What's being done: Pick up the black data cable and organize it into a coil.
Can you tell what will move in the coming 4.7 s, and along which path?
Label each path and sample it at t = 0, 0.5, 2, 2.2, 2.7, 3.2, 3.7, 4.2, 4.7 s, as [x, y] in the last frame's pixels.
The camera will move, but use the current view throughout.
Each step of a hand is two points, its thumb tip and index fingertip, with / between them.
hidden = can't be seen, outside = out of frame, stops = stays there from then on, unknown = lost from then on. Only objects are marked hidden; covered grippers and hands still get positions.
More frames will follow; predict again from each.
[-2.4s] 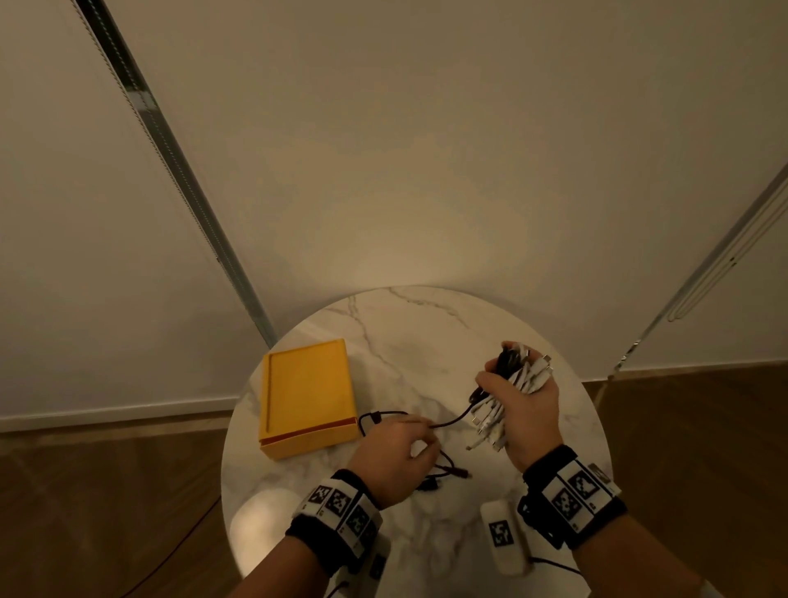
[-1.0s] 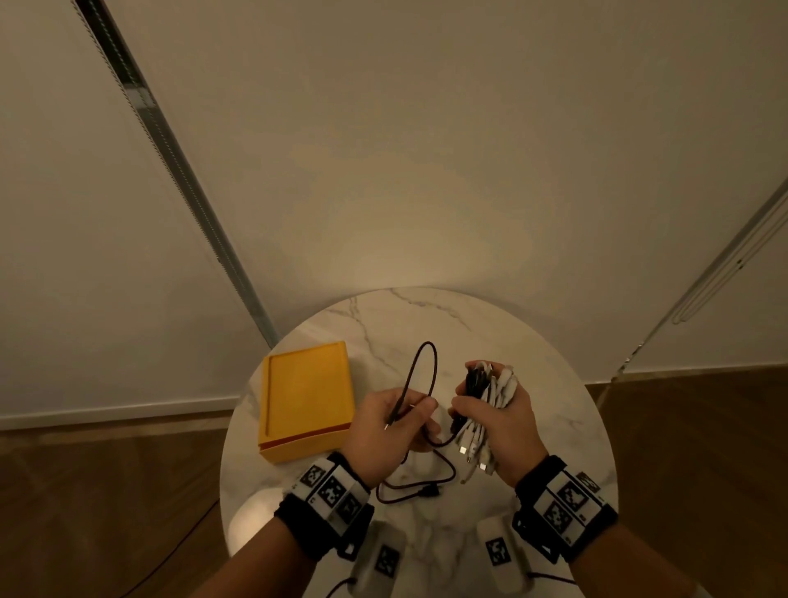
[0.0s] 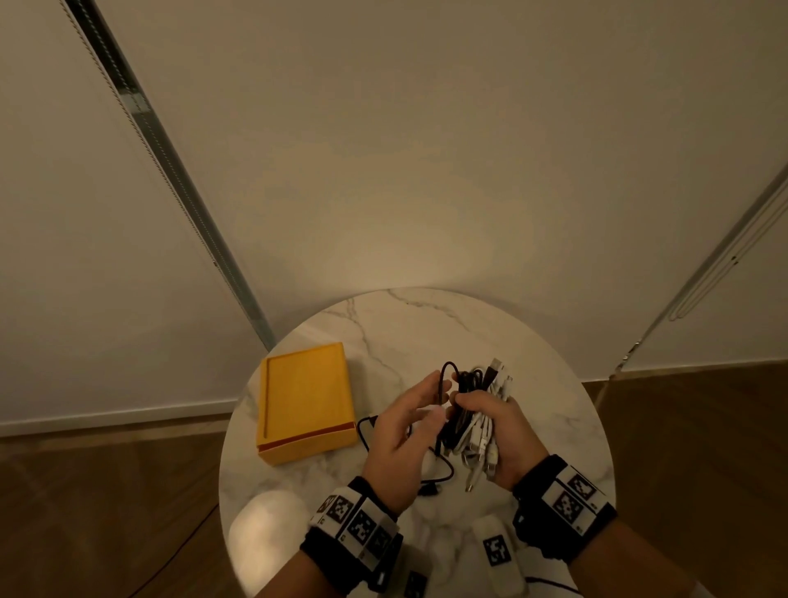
bundle of white and black coiled cables: [475, 419] [472, 427] [467, 440] [457, 436] [460, 430] [462, 431] [475, 428] [484, 436] [491, 450]
black data cable: [433, 476] [433, 476] [390, 439] [385, 428] [425, 451] [430, 459] [417, 470] [427, 474] [420, 461]
left hand: [438, 409]/[439, 372] [450, 411]/[465, 404] [372, 432]/[382, 431] [377, 415]/[386, 410] [428, 430]/[443, 417] [437, 436]/[455, 443] [403, 416]/[419, 434] [429, 463]/[434, 467] [406, 436]/[385, 397]
right hand: [456, 397]/[446, 394] [445, 401]/[437, 400] [451, 429]/[445, 425] [440, 429]/[433, 421] [434, 409]/[433, 412] [435, 403]/[434, 402] [449, 419]/[448, 388] [460, 432]/[449, 388] [457, 447]/[462, 411]

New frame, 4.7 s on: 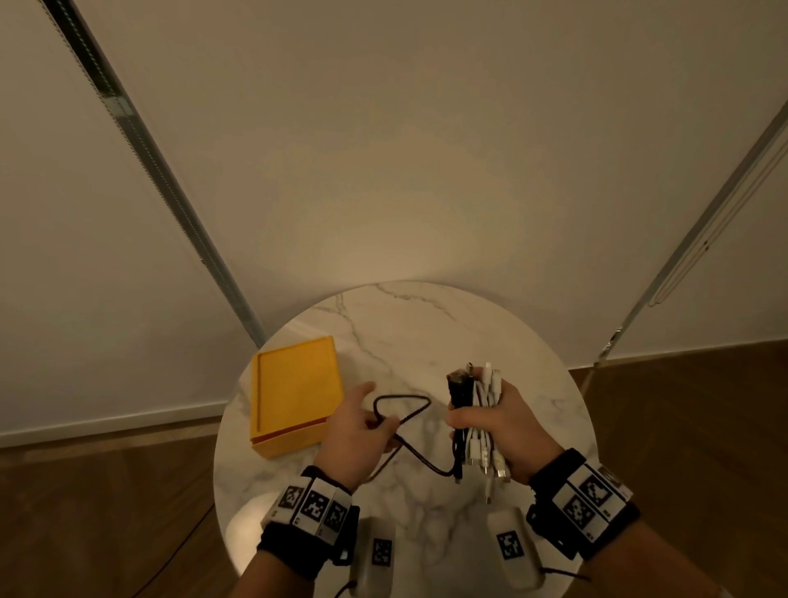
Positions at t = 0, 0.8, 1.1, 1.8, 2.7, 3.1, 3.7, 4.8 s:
bundle of white and black coiled cables: [477, 423] [469, 440] [479, 447] [485, 424] [476, 411] [478, 406] [479, 401] [471, 384]
black data cable: [409, 434] [442, 412] [439, 449] [443, 435] [443, 408] [446, 402] [446, 376] [437, 292]
left hand: [396, 417]/[375, 382] [449, 409]/[444, 363] [449, 419]/[426, 394] [440, 376]/[438, 378] [443, 372]/[440, 353] [470, 379]/[452, 349] [472, 378]/[456, 349] [408, 296]/[409, 303]
right hand: [444, 421]/[449, 388] [454, 438]/[420, 404] [449, 435]/[429, 419] [462, 413]/[450, 406] [455, 398]/[443, 372] [469, 402]/[439, 375] [475, 392]/[434, 384] [451, 403]/[460, 378]

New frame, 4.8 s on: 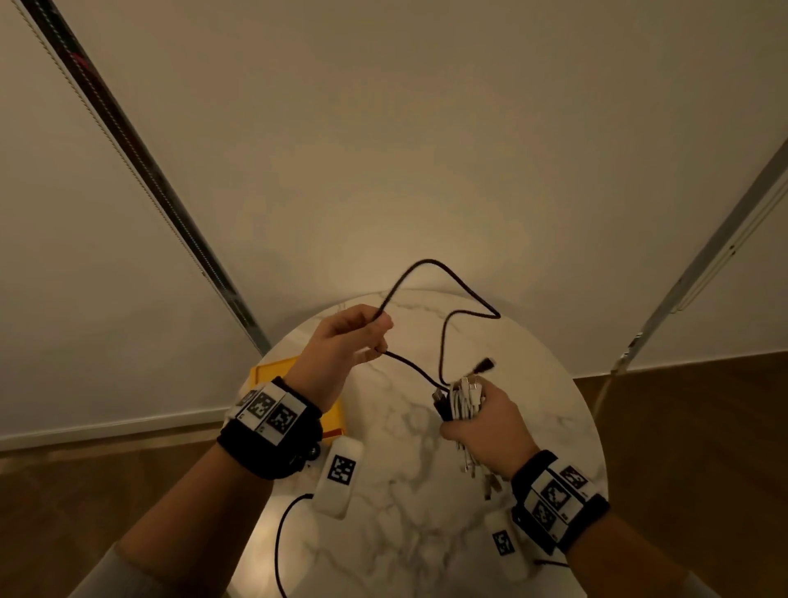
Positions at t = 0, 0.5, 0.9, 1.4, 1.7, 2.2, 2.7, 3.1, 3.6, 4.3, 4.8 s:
bundle of white and black coiled cables: [463, 409] [489, 400] [500, 395] [488, 399] [477, 404] [478, 416] [477, 420] [492, 407] [474, 414] [461, 426] [458, 430]
black data cable: [425, 314] [383, 337] [369, 386] [393, 393] [416, 370] [431, 447] [436, 455] [433, 443] [410, 415] [440, 418] [434, 425]
left hand: [389, 321]/[391, 329] [314, 320]/[322, 311] [298, 375]/[303, 380] [374, 395]/[369, 402] [407, 372]/[425, 376] [455, 405]/[456, 382] [467, 424]/[469, 391] [423, 406]/[424, 425] [421, 417]/[423, 409] [460, 437]/[448, 370] [459, 455]/[446, 383]
right hand: [442, 429]/[452, 402] [469, 421]/[478, 378] [480, 410]/[497, 379] [460, 403]/[482, 367] [447, 407]/[469, 369] [455, 404]/[452, 377] [450, 402]/[441, 392] [473, 385]/[470, 382] [451, 396]/[451, 395] [439, 411]/[425, 391] [437, 429]/[421, 400]

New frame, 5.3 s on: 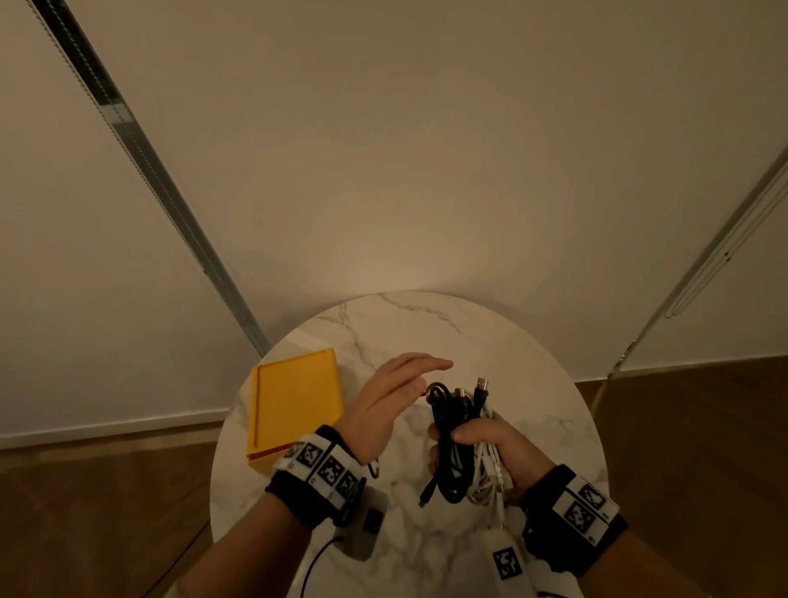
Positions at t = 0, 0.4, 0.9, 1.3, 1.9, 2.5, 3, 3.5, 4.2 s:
bundle of white and black coiled cables: [464, 444] [464, 443] [458, 440] [470, 419] [470, 420] [495, 409] [494, 407] [460, 425] [469, 417]
black data cable: [442, 444] [437, 453] [439, 446] [432, 431] [446, 436] [454, 443] [449, 429] [422, 429] [432, 414]
left hand: [426, 378]/[449, 364] [456, 418]/[460, 381] [447, 433]/[459, 371] [448, 407]/[441, 350] [452, 411]/[462, 368] [407, 453]/[445, 443] [417, 494]/[427, 494] [396, 388]/[397, 383] [422, 406]/[412, 362]
right hand: [445, 444]/[428, 425] [447, 435]/[425, 420] [436, 433]/[434, 434] [451, 400]/[450, 383] [442, 411]/[449, 368] [474, 397]/[476, 368] [465, 401]/[484, 367] [434, 428]/[447, 385] [443, 404]/[452, 378]

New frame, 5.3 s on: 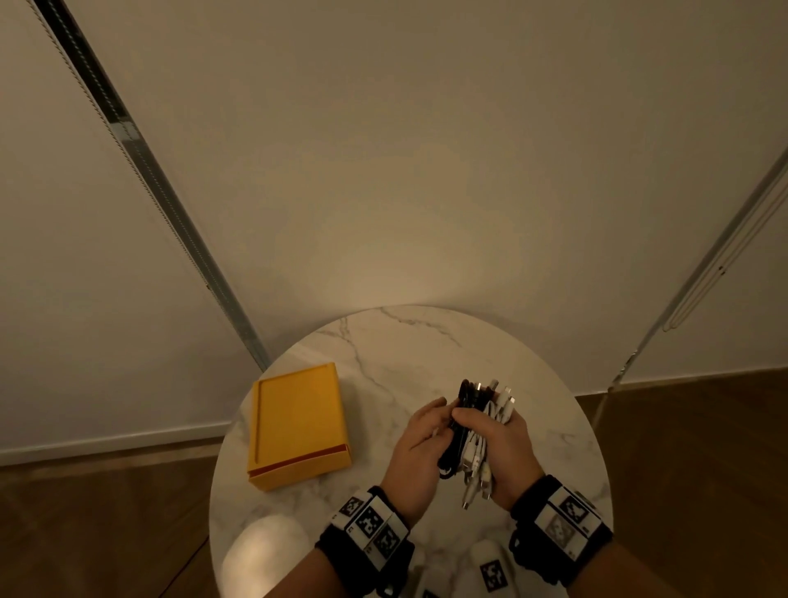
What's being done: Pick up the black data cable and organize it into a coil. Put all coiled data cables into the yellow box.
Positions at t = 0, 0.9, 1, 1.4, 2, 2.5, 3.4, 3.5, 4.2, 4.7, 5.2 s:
bundle of white and black coiled cables: [478, 434] [481, 440] [484, 440] [493, 435] [464, 456] [416, 458] [326, 482] [326, 483] [337, 491] [346, 528] [360, 509]
black data cable: [454, 438] [461, 437] [464, 437] [471, 425] [445, 445] [399, 459] hidden hidden hidden hidden hidden
yellow box with drawer: [299, 424] [299, 424] [299, 424] [299, 424] [299, 424] [299, 424] [291, 418] [291, 418] [294, 426] [302, 435] [307, 441]
left hand: [445, 427]/[462, 400] [463, 431]/[465, 399] [468, 428]/[456, 395] [470, 414]/[479, 387] [436, 449]/[447, 457] [395, 458]/[412, 463] [283, 461]/[282, 472] [284, 458]/[284, 472] [290, 472]/[288, 481] [291, 471]/[294, 470] [287, 505]/[276, 474]
right hand: [456, 414]/[455, 404] [460, 421]/[458, 407] [461, 420]/[461, 401] [466, 418]/[460, 396] [440, 436]/[442, 438] [384, 440]/[381, 446] [321, 512]/[324, 450] [324, 512]/[327, 456] [339, 518]/[342, 478] [348, 560]/[348, 511] [352, 547]/[352, 506]

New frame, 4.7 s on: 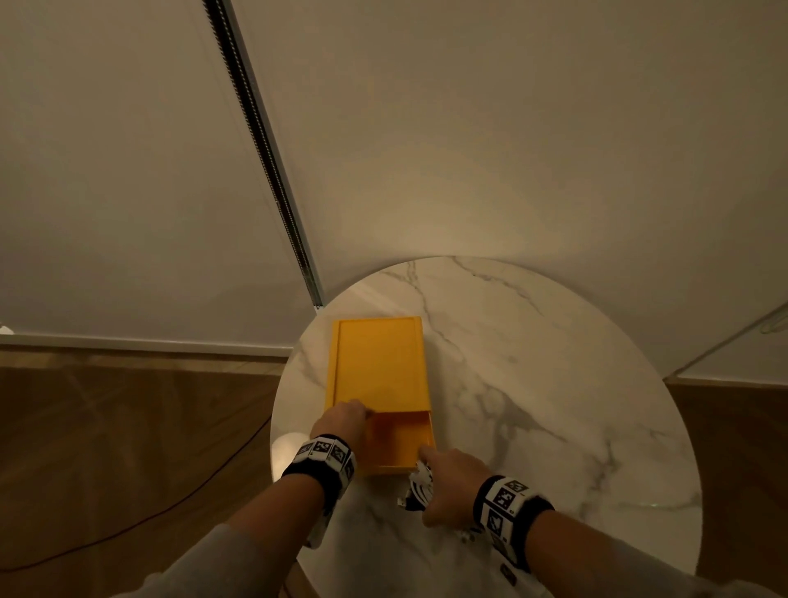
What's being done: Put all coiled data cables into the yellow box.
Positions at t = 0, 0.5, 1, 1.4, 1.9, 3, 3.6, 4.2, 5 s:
bundle of white and black coiled cables: [419, 487] [441, 475] [406, 449] [394, 454] [411, 436] [389, 460] [395, 458] [388, 453] [388, 453]
left hand: [360, 417]/[359, 415] [356, 451]/[343, 417] [369, 473]/[344, 428] [374, 475]/[350, 434] [416, 452]/[407, 405] [388, 432]/[391, 435] [399, 437]/[407, 435] [388, 466]/[380, 437] [372, 499]/[365, 444]
right hand: [422, 521]/[420, 469] [435, 514]/[430, 469] [385, 427]/[404, 437] [383, 432]/[393, 439] [404, 408]/[384, 433] [423, 430]/[414, 461] [405, 477]/[404, 444] [396, 458]/[395, 434] [417, 485]/[399, 433]

